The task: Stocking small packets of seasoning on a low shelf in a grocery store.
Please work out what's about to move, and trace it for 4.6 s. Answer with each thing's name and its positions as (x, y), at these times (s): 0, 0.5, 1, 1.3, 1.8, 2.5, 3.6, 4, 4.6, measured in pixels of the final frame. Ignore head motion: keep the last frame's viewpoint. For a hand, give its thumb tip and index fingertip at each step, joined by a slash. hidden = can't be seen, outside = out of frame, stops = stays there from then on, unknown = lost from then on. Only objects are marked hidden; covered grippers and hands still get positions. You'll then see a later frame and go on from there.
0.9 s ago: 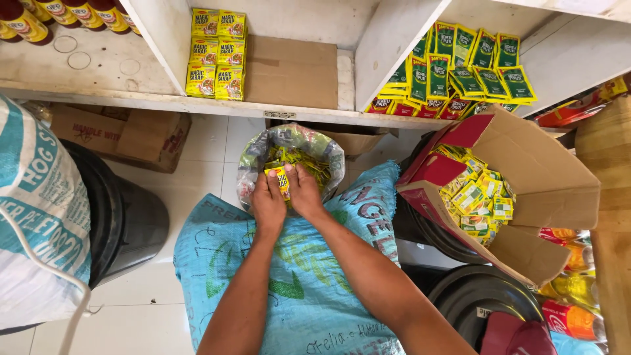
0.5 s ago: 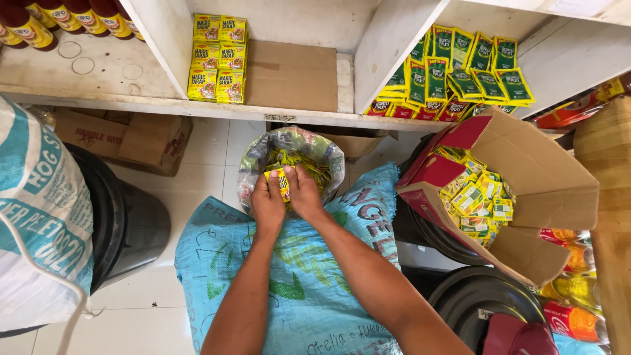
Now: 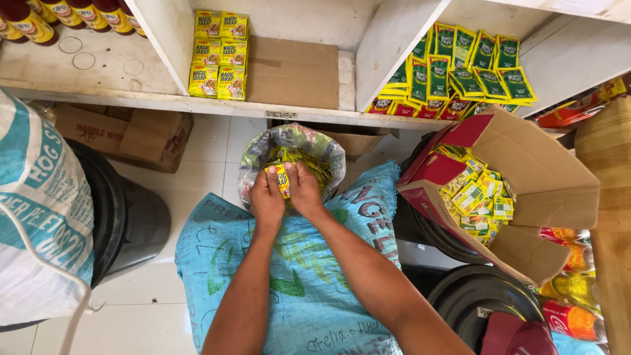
yellow Magic Sarap seasoning packets: (279, 178) (284, 179) (274, 171) (274, 167) (275, 166) (245, 79) (237, 62) (228, 59) (228, 59)
left hand: (272, 168)/(276, 176) (271, 171)/(274, 180) (258, 169)/(262, 174) (265, 175)/(267, 172) (264, 179)/(265, 175) (232, 89)/(228, 85) (224, 73)/(220, 65) (231, 111)/(228, 106) (280, 213)/(278, 208)
right hand: (287, 164)/(288, 175) (293, 162)/(295, 176) (284, 175)/(283, 177) (286, 175)/(285, 174) (284, 176)/(285, 177) (258, 90)/(260, 95) (255, 74)/(257, 74) (280, 121)/(277, 122) (280, 224)/(281, 220)

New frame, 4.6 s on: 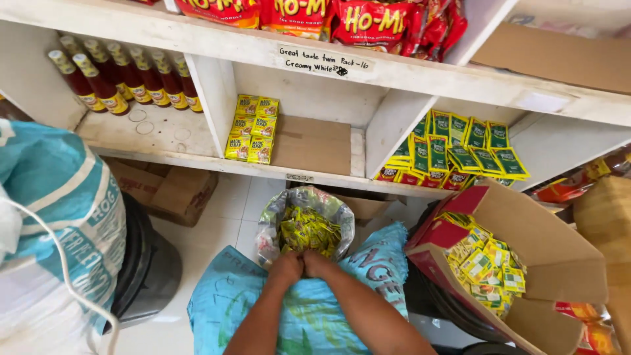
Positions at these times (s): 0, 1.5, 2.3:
right hand: (299, 270)/(301, 267) (307, 261)/(305, 258) (305, 255)/(298, 253)

